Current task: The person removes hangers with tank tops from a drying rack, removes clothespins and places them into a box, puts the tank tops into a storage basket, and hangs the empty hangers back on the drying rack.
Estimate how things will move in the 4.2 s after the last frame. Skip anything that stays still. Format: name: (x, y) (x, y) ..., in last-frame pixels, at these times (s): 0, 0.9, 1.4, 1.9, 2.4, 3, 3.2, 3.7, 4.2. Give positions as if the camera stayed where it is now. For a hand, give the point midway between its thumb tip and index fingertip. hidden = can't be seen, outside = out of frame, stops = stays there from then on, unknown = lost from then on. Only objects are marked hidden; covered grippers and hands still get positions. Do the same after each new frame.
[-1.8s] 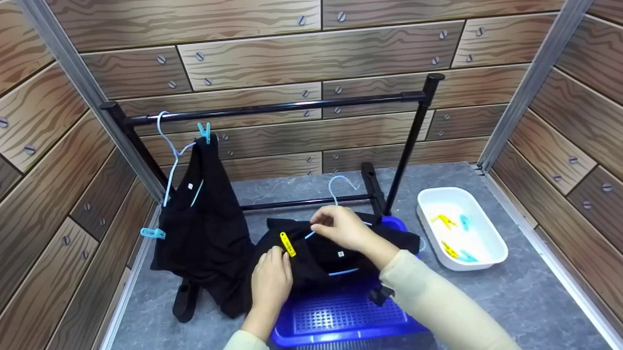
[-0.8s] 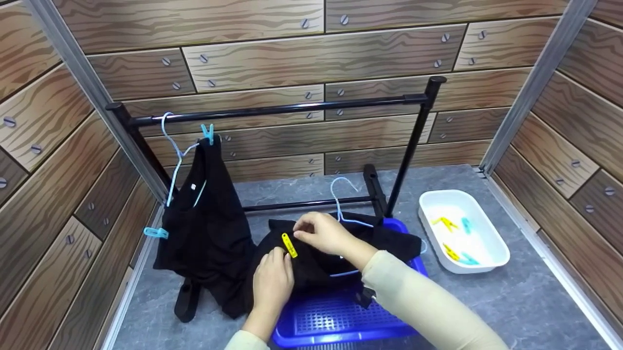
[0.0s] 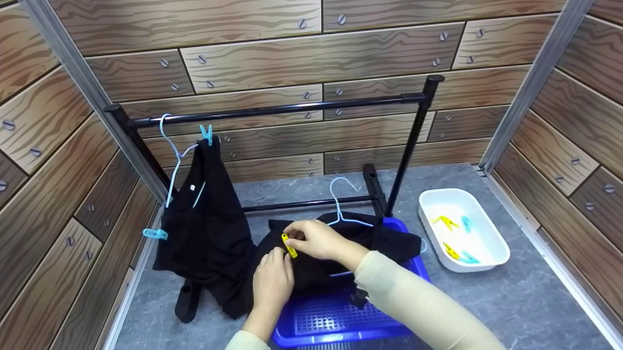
yellow clothespin: (289, 245) (290, 245) (290, 245) (291, 244) (292, 244) (293, 234) stops
right hand: (295, 241) (295, 243) (296, 241) (297, 239) (297, 238) (300, 229) stops

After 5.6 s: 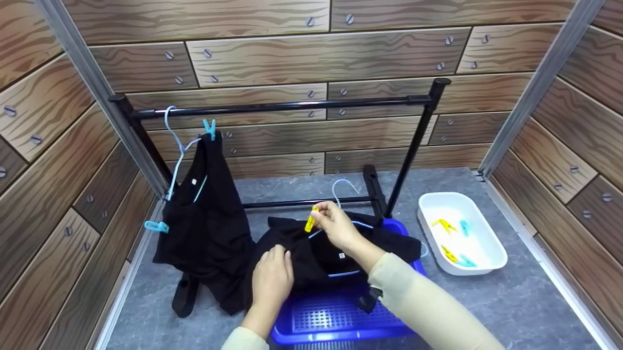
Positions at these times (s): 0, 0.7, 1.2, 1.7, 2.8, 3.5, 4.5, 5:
yellow clothespin: (311, 220) (333, 215) (351, 209) (374, 203) (430, 211) (455, 220) (461, 236) (459, 237)
right hand: (322, 215) (342, 212) (360, 205) (383, 200) (439, 207) (461, 215) (466, 232) (461, 235)

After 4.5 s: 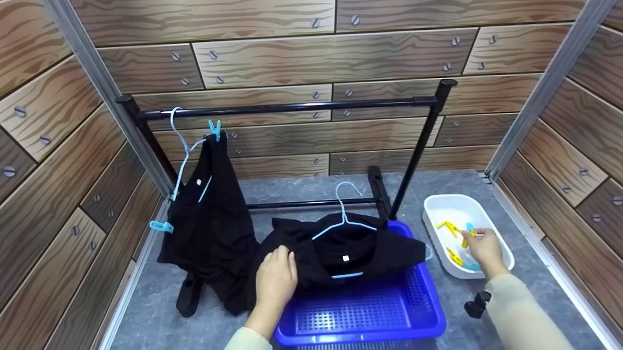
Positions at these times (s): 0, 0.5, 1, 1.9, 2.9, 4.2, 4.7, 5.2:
yellow clothespin: (467, 239) (465, 240) (463, 242) (457, 246) stops
right hand: (473, 235) (467, 238) (465, 242) (465, 243) (464, 239) (461, 228) (440, 227) (428, 229)

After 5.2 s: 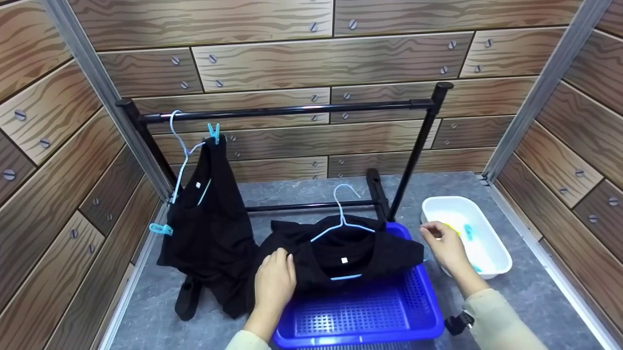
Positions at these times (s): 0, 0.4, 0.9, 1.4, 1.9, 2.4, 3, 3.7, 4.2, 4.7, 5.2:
light blue wire hanger: (345, 248) (344, 248) (344, 248) (342, 249) (343, 249) (342, 254) (347, 261) (334, 253) (326, 249) (320, 242) (320, 243)
left hand: (299, 259) (298, 259) (298, 259) (300, 259) (303, 257) (310, 255) (314, 259) (300, 255) (293, 252) stops
right hand: (426, 231) (414, 237) (409, 241) (402, 243) (400, 244) (395, 247) (393, 254) (404, 245) (419, 240) (421, 241) (414, 243)

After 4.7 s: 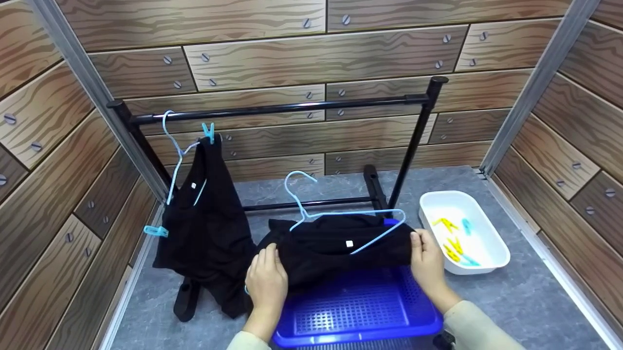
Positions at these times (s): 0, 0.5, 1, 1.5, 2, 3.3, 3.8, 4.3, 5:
light blue wire hanger: (317, 240) (317, 241) (323, 244) (324, 244) (329, 248) (338, 254) (347, 252) (358, 248) (365, 248)
left hand: (286, 251) (288, 250) (292, 251) (293, 251) (297, 252) (298, 255) (296, 256) stops
right hand: (418, 237) (412, 239) (392, 251) (396, 247) (417, 236) (411, 255) (420, 253) (430, 251) (439, 252)

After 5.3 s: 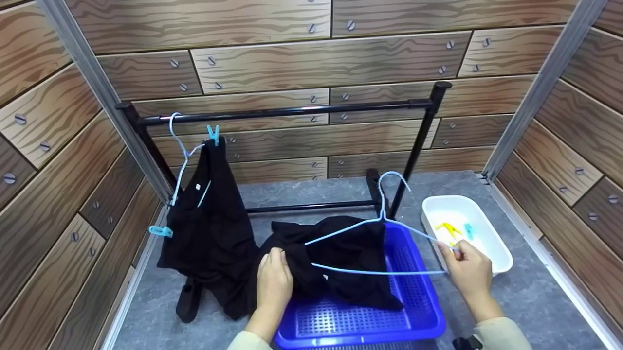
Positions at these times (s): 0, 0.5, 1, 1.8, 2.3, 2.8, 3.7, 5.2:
light blue wire hanger: (380, 246) (396, 239) (397, 240) (377, 243) (365, 248) (356, 250) (348, 253) (325, 207)
left hand: (293, 256) (297, 258) (303, 259) (302, 249) (303, 250) (300, 252) (294, 255) (272, 227)
right hand: (453, 255) (466, 253) (466, 254) (448, 253) (434, 255) (423, 256) (414, 255) (412, 253)

